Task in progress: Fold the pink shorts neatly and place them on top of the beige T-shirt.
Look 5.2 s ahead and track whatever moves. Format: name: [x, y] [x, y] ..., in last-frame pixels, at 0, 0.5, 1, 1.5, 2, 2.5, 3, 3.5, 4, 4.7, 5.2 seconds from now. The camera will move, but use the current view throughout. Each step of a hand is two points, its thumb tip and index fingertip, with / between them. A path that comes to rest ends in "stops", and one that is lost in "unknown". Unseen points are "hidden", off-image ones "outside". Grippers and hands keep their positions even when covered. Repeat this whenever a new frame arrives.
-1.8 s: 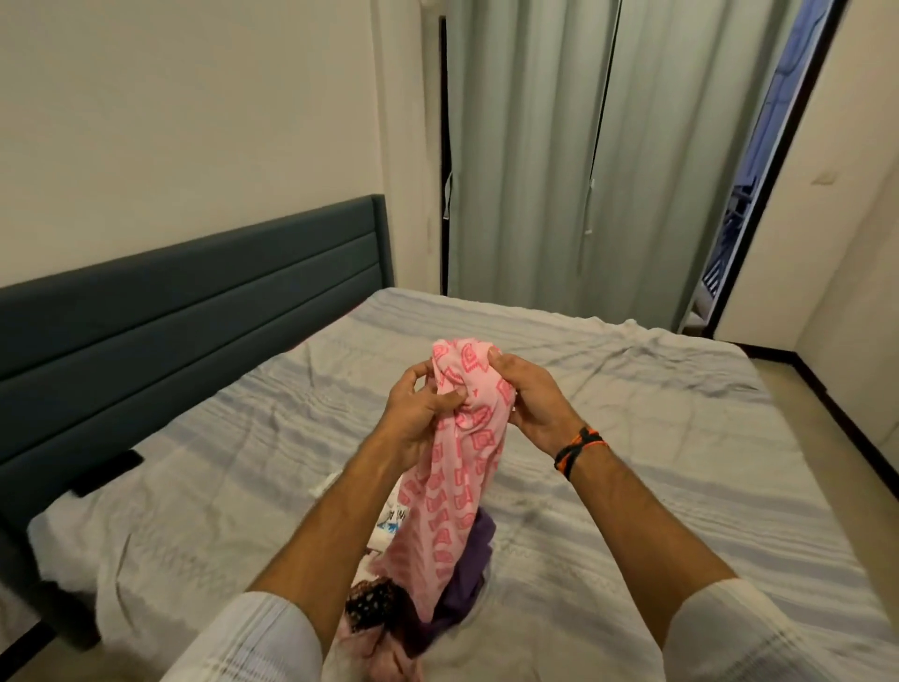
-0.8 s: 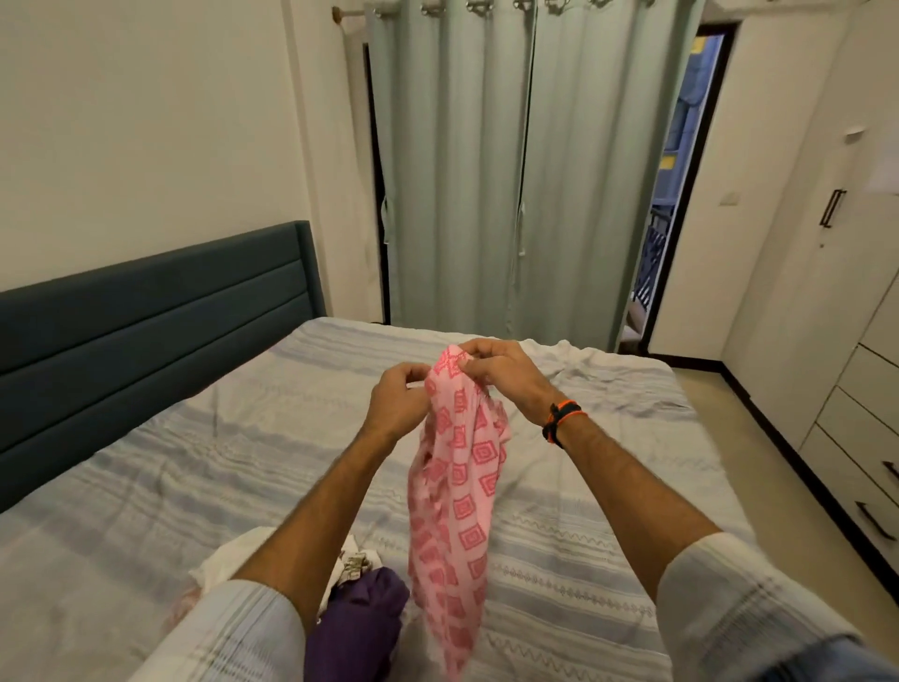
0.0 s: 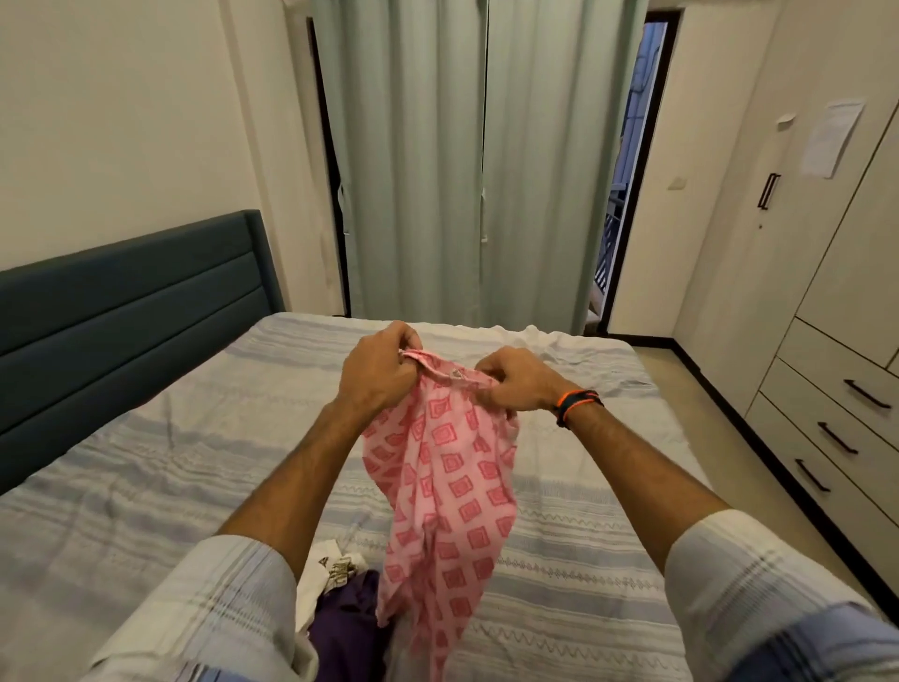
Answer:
pink patterned shorts: [444, 485] [447, 474] [464, 442] [480, 438] [476, 506] [454, 529] [449, 534] [445, 535] [467, 493] [503, 481] [530, 473]
left hand: [416, 355]/[419, 355] [413, 379]/[398, 384] [403, 341]/[400, 350] [418, 355]/[424, 360] [466, 378]/[463, 395] [465, 411]/[484, 393] [478, 429]/[489, 406] [474, 437]/[491, 404] [468, 391]/[457, 387] [496, 339]/[486, 347] [495, 342]/[498, 355]
right hand: [483, 393]/[486, 399] [513, 356]/[509, 351] [532, 336]/[526, 338] [540, 343]/[531, 342] [481, 371]/[491, 393] [474, 390]/[459, 392] [459, 412]/[460, 398] [465, 411]/[475, 417] [496, 371]/[489, 366] [556, 347]/[555, 343] [592, 332]/[584, 347]

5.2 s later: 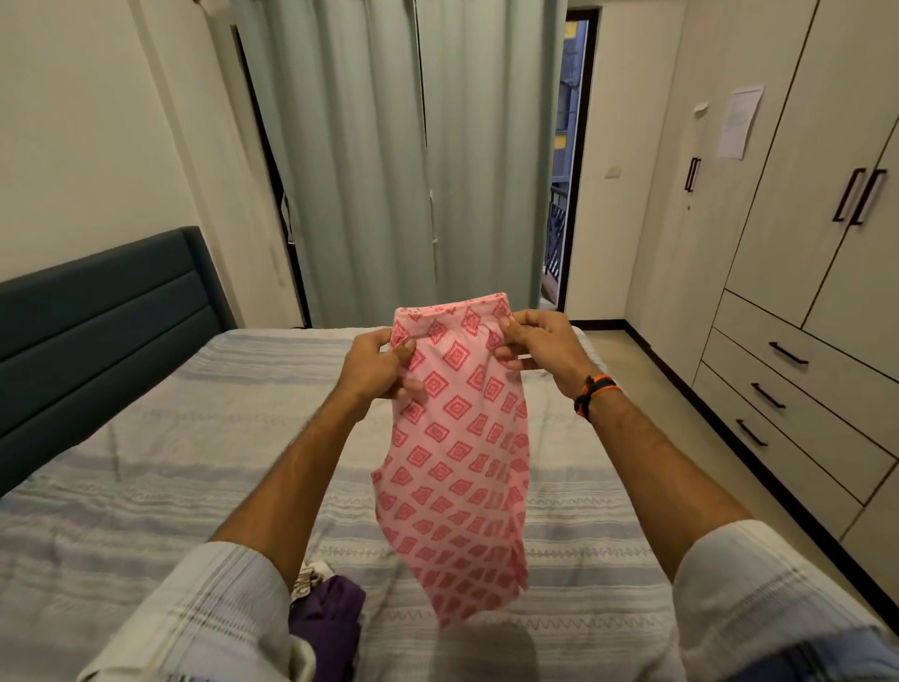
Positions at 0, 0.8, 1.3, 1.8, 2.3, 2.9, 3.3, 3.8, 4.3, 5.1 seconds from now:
pink patterned shorts: [455, 457] [459, 480] [462, 323] [465, 435] [443, 564] [443, 670] outside outside outside outside
left hand: [411, 336]/[417, 348] [436, 381]/[439, 395] [433, 271]/[438, 279] [434, 440]/[432, 452] [406, 662]/[406, 663] outside outside outside outside outside
right hand: [501, 318]/[498, 333] [500, 370]/[498, 392] [502, 269]/[500, 281] [500, 435]/[509, 453] [499, 654]/[517, 678] outside outside outside outside outside

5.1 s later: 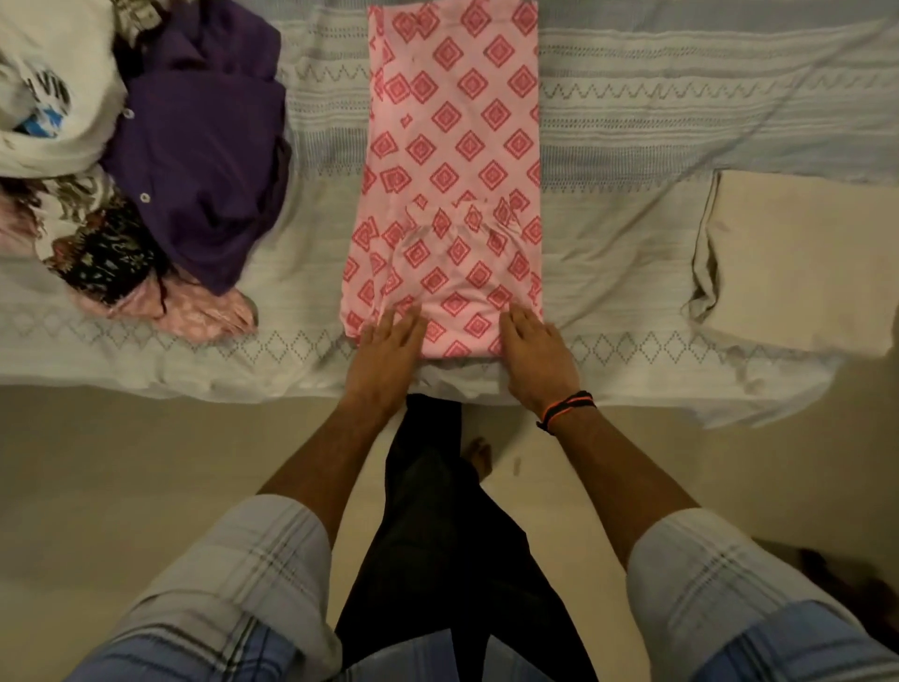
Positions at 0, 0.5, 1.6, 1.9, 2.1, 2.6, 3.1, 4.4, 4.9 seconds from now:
pink patterned shorts: [449, 180] [449, 193] [449, 214] [449, 216] [448, 208] [458, 348] [464, 315] [456, 231] [451, 231]
left hand: [404, 364]/[418, 305] [375, 355]/[390, 320] [433, 370]/[440, 319] [396, 364]/[411, 313] [393, 366]/[408, 318] [393, 475]/[412, 437] [384, 395]/[393, 361] [381, 157]/[383, 134] [440, 226]/[421, 171]
right hand: [519, 361]/[509, 314] [544, 354]/[530, 330] [491, 366]/[485, 334] [517, 361]/[510, 338] [533, 370]/[520, 344] [551, 472]/[533, 451] [557, 391]/[540, 361] [552, 151]/[537, 144] [457, 237]/[472, 183]

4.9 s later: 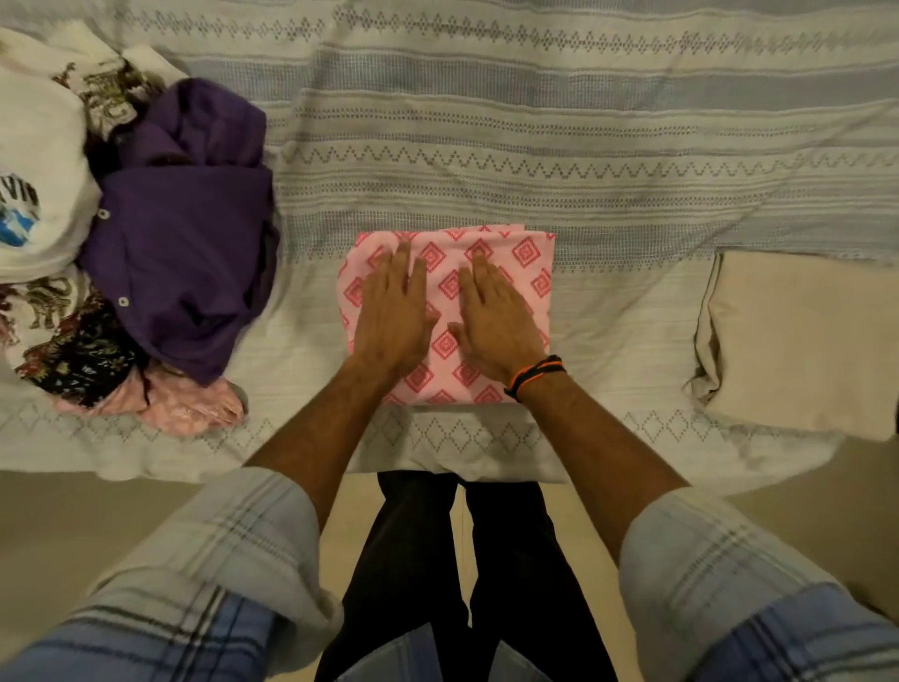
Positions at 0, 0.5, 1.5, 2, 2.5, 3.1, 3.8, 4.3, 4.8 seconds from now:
pink patterned shorts: [447, 315] [446, 307] [451, 300] [466, 313] [582, 296] [717, 258] [746, 173] [772, 159] [772, 154]
left hand: [435, 310]/[415, 254] [451, 361]/[423, 300] [407, 329]/[391, 323] [417, 339]/[409, 317] [581, 329]/[568, 296] [806, 252]/[778, 230] [808, 147]/[798, 132] [892, 171]/[807, 142] [884, 283]/[786, 237]
right hand: [454, 322]/[468, 265] [453, 354]/[468, 295] [499, 314]/[514, 310] [520, 324]/[523, 310] [724, 323]/[718, 307] outside outside outside outside

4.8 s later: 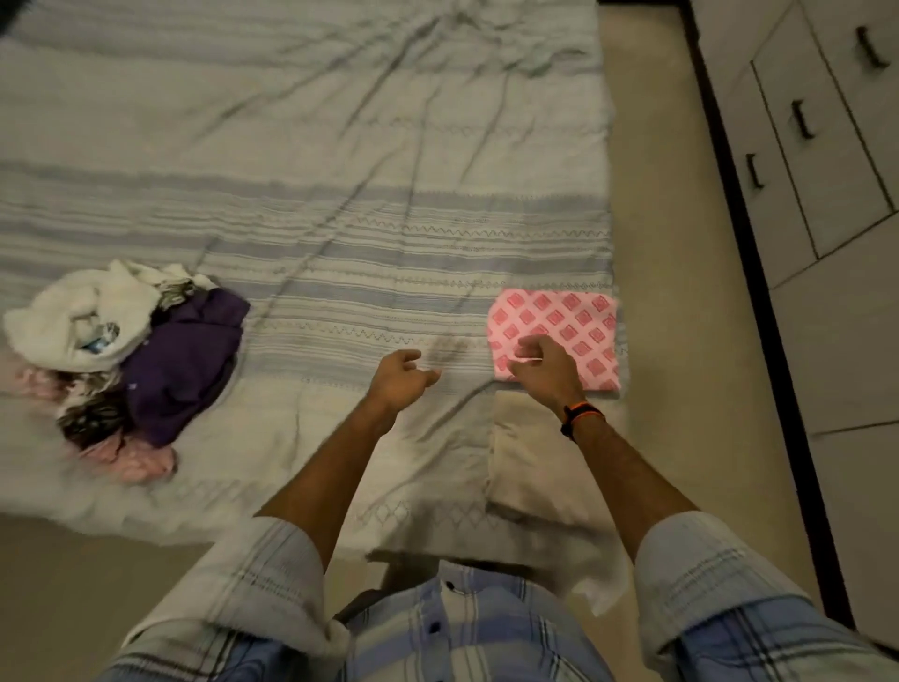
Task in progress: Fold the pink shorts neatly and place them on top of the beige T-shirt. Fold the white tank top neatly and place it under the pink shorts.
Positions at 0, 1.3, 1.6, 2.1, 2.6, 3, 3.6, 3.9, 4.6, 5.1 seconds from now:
white tank top: [84, 315] [84, 315] [84, 315] [84, 315] [82, 315] [37, 300] [17, 297] outside outside [47, 276]
left hand: [438, 372]/[419, 356] [23, 512]/[14, 501] [24, 464]/[24, 454] [24, 378]/[30, 377] [39, 366]/[45, 363] [17, 345]/[27, 349] outside outside outside outside
right hand: [508, 363]/[519, 346] [100, 442]/[112, 424] [97, 406]/[106, 394] [68, 363]/[79, 355] [68, 382]/[79, 371] [15, 341]/[31, 319] outside outside outside outside

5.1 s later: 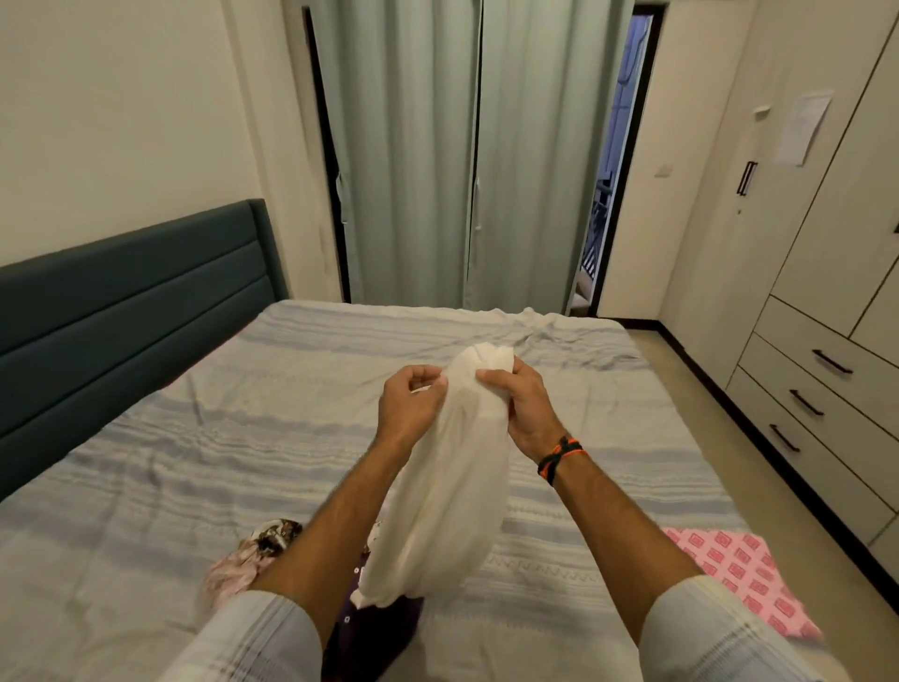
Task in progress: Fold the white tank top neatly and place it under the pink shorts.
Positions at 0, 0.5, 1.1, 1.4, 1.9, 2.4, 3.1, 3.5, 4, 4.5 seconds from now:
white tank top: [447, 485] [531, 464] [552, 436] [533, 428] [533, 441] [527, 458] [513, 443] [531, 468] [516, 443] [535, 452]
left hand: [443, 379]/[441, 374] [565, 341]/[561, 330] [545, 318]/[542, 314] [556, 303]/[530, 320] [516, 289]/[523, 306] [538, 361]/[522, 328] [492, 318]/[496, 324] [554, 379]/[540, 348] [515, 317]/[507, 318] [542, 373]/[528, 361]
right hand: [475, 375]/[471, 361] [576, 339]/[556, 314] [572, 332]/[566, 332] [546, 325]/[553, 326] [537, 374]/[544, 376] [555, 326]/[552, 343] [545, 373]/[566, 382] [535, 348]/[543, 356] [552, 402]/[582, 409] [531, 355]/[532, 356]

